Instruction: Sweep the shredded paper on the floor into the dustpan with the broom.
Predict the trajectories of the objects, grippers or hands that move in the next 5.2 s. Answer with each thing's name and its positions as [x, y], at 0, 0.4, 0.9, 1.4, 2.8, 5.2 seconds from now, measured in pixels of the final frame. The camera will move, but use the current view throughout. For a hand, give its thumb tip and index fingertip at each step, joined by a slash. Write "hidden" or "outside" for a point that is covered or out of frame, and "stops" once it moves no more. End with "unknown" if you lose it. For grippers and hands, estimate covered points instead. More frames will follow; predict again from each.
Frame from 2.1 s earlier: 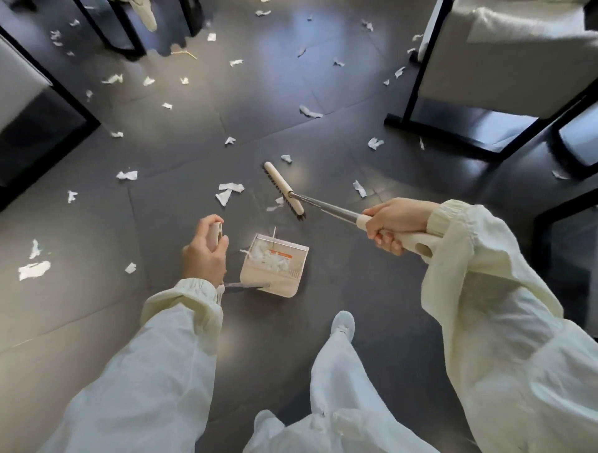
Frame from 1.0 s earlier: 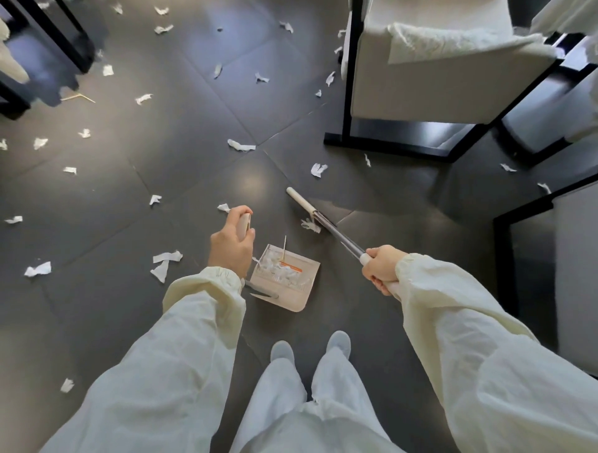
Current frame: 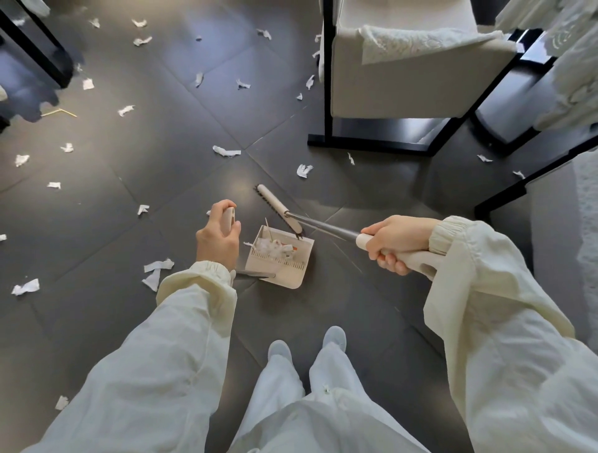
broom with metal handle: [332, 229] [341, 197] [389, 126] [372, 131] [362, 107] [597, 87]
beige long-handled dustpan: [278, 259] [281, 235] [331, 153] [334, 132] [327, 126] [593, 52]
pile of shredded paper: [273, 248] [277, 225] [327, 146] [331, 125] [325, 116] [595, 46]
white paper scrap: [484, 158] [484, 158] [484, 158] [484, 158] [484, 158] [554, 88]
left hand: [235, 223]/[237, 208] [243, 197]/[245, 181] [286, 121]/[291, 107] [294, 100]/[298, 86] [301, 91]/[307, 78] [579, 31]/outside
right hand: [374, 253]/[356, 242] [368, 230]/[357, 214] [415, 157]/[406, 145] [394, 155]/[388, 147] [391, 122]/[377, 125] outside/[591, 112]

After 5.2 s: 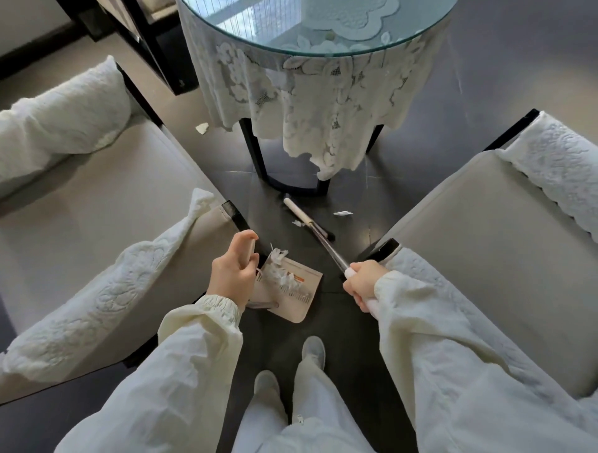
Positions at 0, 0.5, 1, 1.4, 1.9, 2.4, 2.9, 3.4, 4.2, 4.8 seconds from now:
broom with metal handle: [331, 250] [345, 227] [323, 257] [299, 250] [296, 354] outside outside outside outside outside
beige long-handled dustpan: [286, 288] [279, 300] [273, 313] [263, 321] [239, 433] outside outside outside outside outside
pile of shredded paper: [283, 276] [276, 287] [269, 298] [256, 307] [232, 415] outside outside outside outside outside
white paper scrap: [343, 213] [347, 215] [302, 252] [287, 261] hidden hidden hidden hidden hidden hidden
right hand: [346, 288]/[347, 278] [356, 266]/[359, 255] [343, 282]/[343, 287] [314, 283]/[316, 274] [316, 399]/[320, 382] outside outside outside outside outside

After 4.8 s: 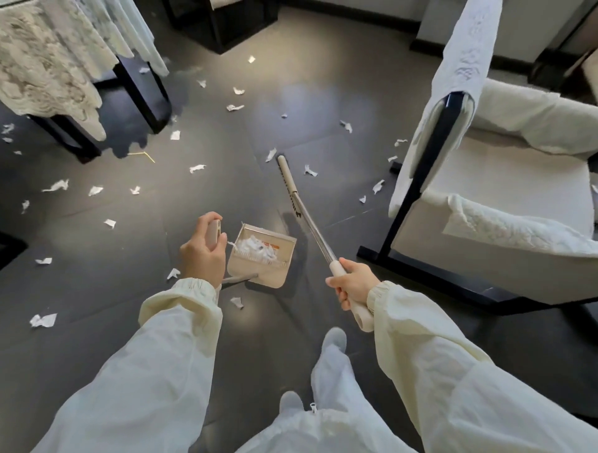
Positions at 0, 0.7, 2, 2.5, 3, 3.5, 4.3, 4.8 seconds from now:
broom with metal handle: [318, 238] [356, 58] outside [575, 14] outside outside outside outside
beige long-handled dustpan: [261, 257] [332, 71] outside outside outside outside outside outside
pile of shredded paper: [256, 248] [330, 65] outside outside outside outside outside outside
left hand: [222, 235]/[221, 220] [300, 48]/[302, 33] outside outside outside outside outside outside
right hand: [330, 282]/[339, 257] [359, 86]/[355, 83] outside/[492, 3] [549, 12]/[552, 23] outside outside outside outside

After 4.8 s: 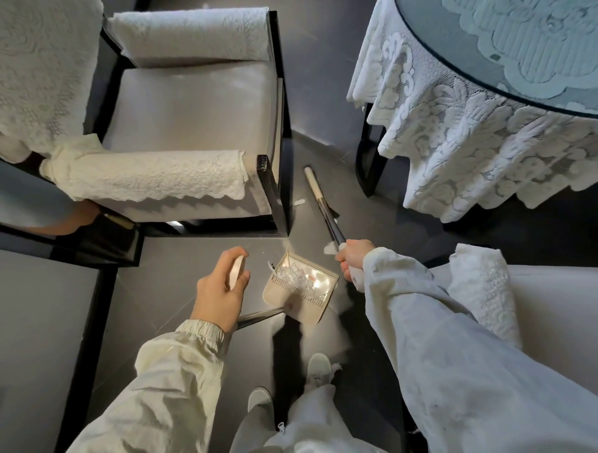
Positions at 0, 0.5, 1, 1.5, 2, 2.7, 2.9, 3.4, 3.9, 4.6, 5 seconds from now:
broom with metal handle: [334, 229] [320, 302] [329, 407] [324, 410] outside outside outside outside outside outside outside
beige long-handled dustpan: [299, 289] [253, 365] outside outside outside outside outside outside outside outside outside
pile of shredded paper: [298, 278] [251, 354] outside outside outside outside outside outside outside outside outside
white paper scrap: [330, 248] [330, 248] [334, 341] [328, 363] outside outside hidden hidden hidden hidden hidden
left hand: [244, 271]/[252, 256] [210, 341]/[214, 332] [176, 441]/[177, 442] outside outside outside outside outside outside outside outside
right hand: [340, 256]/[333, 254] [331, 335]/[330, 337] outside/[347, 431] outside/[342, 431] outside outside outside outside outside outside outside

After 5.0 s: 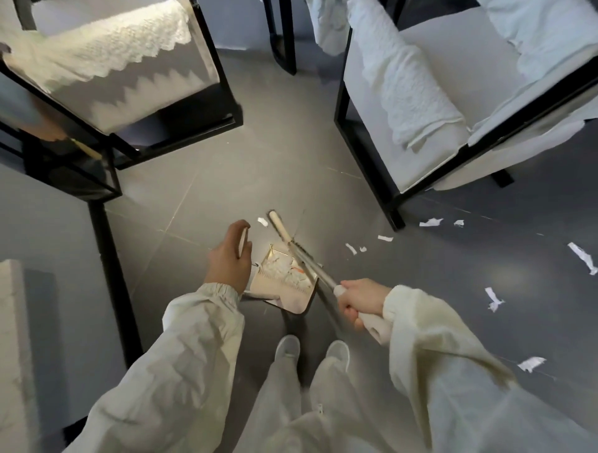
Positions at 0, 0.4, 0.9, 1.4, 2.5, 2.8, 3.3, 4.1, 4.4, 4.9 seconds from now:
broom with metal handle: [320, 271] [289, 253] [249, 235] [224, 279] outside outside hidden hidden hidden hidden
beige long-handled dustpan: [283, 280] [262, 286] [193, 293] [188, 286] outside outside outside hidden hidden hidden
pile of shredded paper: [283, 268] [259, 274] [190, 281] [184, 278] outside outside outside hidden hidden hidden
left hand: [245, 244]/[246, 228] [213, 255]/[212, 241] [135, 267]/[135, 252] [136, 250]/[136, 237] outside outside unknown
right hand: [343, 305]/[329, 290] [314, 286]/[300, 272] [269, 262]/[268, 259] [259, 298]/[248, 287] outside outside outside unknown

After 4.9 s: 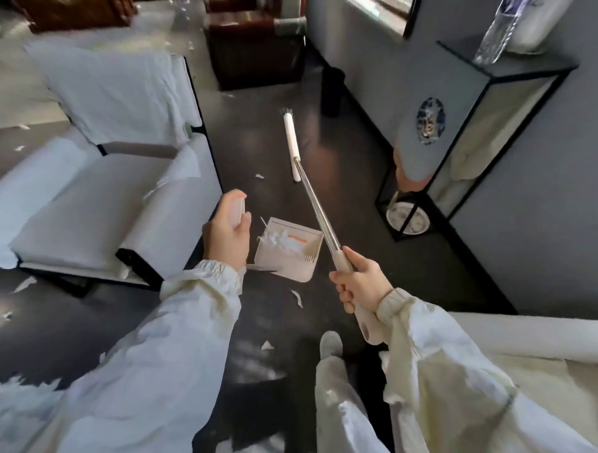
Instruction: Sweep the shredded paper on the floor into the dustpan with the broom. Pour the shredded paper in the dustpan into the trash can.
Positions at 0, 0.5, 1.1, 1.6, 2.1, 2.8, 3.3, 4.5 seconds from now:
broom with metal handle: [322, 219] [325, 83] [306, 22] outside outside outside outside outside
beige long-handled dustpan: [288, 250] [312, 101] [292, 24] outside outside outside stops
pile of shredded paper: [282, 241] [307, 95] [291, 21] outside outside outside outside outside
left hand: [242, 217]/[246, 197] [277, 80]/[278, 67] [272, 10]/[271, 3] outside outside outside outside outside
right hand: [332, 279]/[341, 246] [333, 107]/[333, 99] [309, 38]/[311, 34] [291, 11]/[296, 9] [258, 9]/[270, 11] outside outside outside

